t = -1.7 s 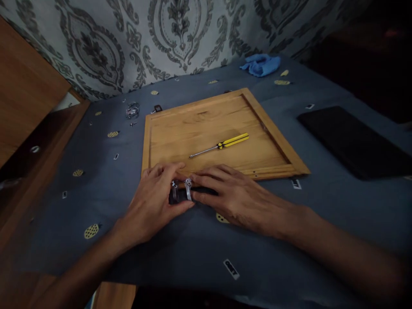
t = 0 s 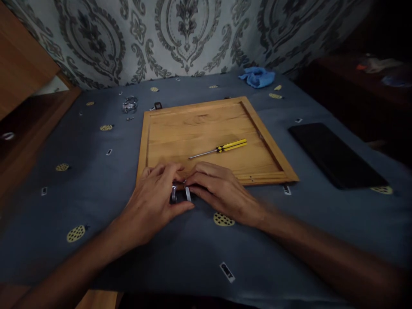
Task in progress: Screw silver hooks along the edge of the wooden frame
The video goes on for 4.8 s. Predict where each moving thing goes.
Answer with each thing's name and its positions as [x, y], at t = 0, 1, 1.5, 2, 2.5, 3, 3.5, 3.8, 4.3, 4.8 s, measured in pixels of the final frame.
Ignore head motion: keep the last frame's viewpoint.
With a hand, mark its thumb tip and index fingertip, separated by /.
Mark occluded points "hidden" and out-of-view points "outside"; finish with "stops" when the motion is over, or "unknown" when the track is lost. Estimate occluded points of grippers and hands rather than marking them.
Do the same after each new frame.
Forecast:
right hand: [188, 185]/[186, 188] [189, 183]/[185, 185] [189, 183]/[184, 185] [188, 183]/[183, 186] [188, 186]/[183, 186] [192, 186]/[183, 185] [202, 182]/[201, 188] [193, 188]/[189, 188] [189, 186]/[184, 187] [188, 186]/[183, 187]

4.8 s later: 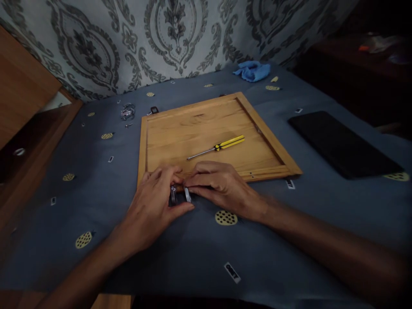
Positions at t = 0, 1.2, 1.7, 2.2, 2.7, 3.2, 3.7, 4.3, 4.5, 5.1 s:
yellow and black screwdriver: [218, 147] [220, 146] [236, 143] [224, 157] [221, 160] [214, 156] [190, 151] [181, 152] [188, 156] [200, 146]
left hand: [186, 201]/[183, 173] [185, 201]/[183, 179] [186, 202]/[183, 174] [186, 202]/[183, 172] [185, 202]/[182, 173] [187, 202]/[183, 177] [188, 198]/[182, 179] [189, 197]/[180, 182] [187, 198]/[180, 185] [186, 198]/[181, 177]
right hand: [186, 187]/[182, 189] [238, 148]/[232, 147] [240, 128]/[240, 140] [228, 146]/[229, 155] [223, 151]/[231, 161] [200, 162]/[217, 166] [174, 160]/[203, 170] [169, 171]/[188, 174] [171, 173]/[194, 168] [173, 155]/[213, 160]

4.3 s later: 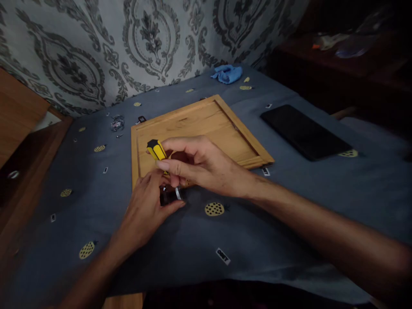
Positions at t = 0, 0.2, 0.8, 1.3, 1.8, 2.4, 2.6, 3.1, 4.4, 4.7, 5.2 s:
yellow and black screwdriver: [160, 157] [166, 160] [172, 151] [178, 154] [175, 158] [174, 155] [175, 158] [167, 165] [146, 163] [149, 167] [153, 163]
right hand: [149, 173]/[168, 175] [151, 175]/[172, 169] [148, 161]/[184, 161] [159, 159]/[190, 164] [157, 165]/[182, 169] [155, 159]/[185, 165] [157, 161]/[185, 168] [160, 175]/[156, 176] [137, 173]/[151, 175] [137, 180]/[157, 172] [143, 175]/[159, 174]

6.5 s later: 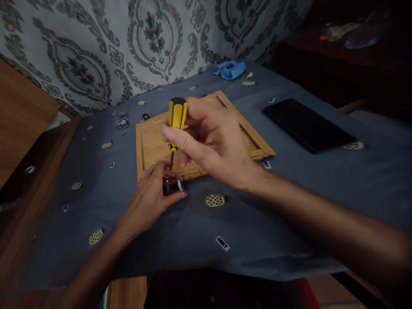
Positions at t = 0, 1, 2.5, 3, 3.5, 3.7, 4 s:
yellow and black screwdriver: [176, 127] [184, 145] [184, 147] [182, 149] [154, 152] [152, 150] [155, 151]
left hand: [183, 190]/[174, 170] [183, 191]/[174, 169] [184, 191]/[175, 170] [184, 189]/[176, 167] [182, 188]/[172, 178] stops
right hand: [151, 131]/[177, 140] [167, 148]/[188, 152] [168, 150]/[187, 157] [169, 155]/[183, 162] [149, 161]/[165, 165] [145, 158]/[163, 162] [144, 160]/[166, 158]

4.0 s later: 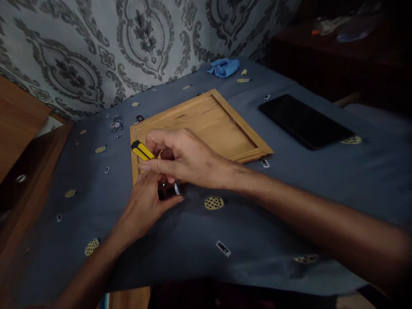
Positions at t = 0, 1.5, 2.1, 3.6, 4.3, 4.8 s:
yellow and black screwdriver: [147, 156] [164, 138] [161, 150] [164, 150] [160, 159] [159, 161]
right hand: [136, 166]/[159, 163] [134, 139]/[180, 135] [149, 154]/[172, 151] [148, 153]/[175, 153] [147, 167]/[175, 164] [140, 177]/[176, 167]

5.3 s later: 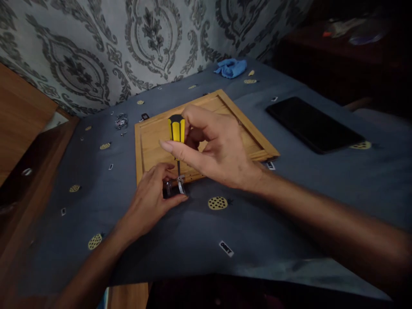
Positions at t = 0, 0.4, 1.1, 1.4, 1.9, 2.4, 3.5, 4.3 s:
yellow and black screwdriver: [178, 142] [174, 150] [171, 158] [171, 155] [173, 155] [177, 146] [170, 156] [186, 146]
left hand: [184, 193]/[175, 172] [183, 192]/[176, 177] [184, 191]/[176, 177] [185, 191]/[175, 181] [185, 191]/[176, 179] [185, 193]/[176, 174] stops
right hand: [159, 143]/[190, 147] [159, 150]/[185, 155] [157, 164]/[186, 160] [156, 162]/[178, 162] [155, 166]/[188, 161] [162, 146]/[190, 150] [155, 167]/[185, 162] [174, 145]/[195, 152]

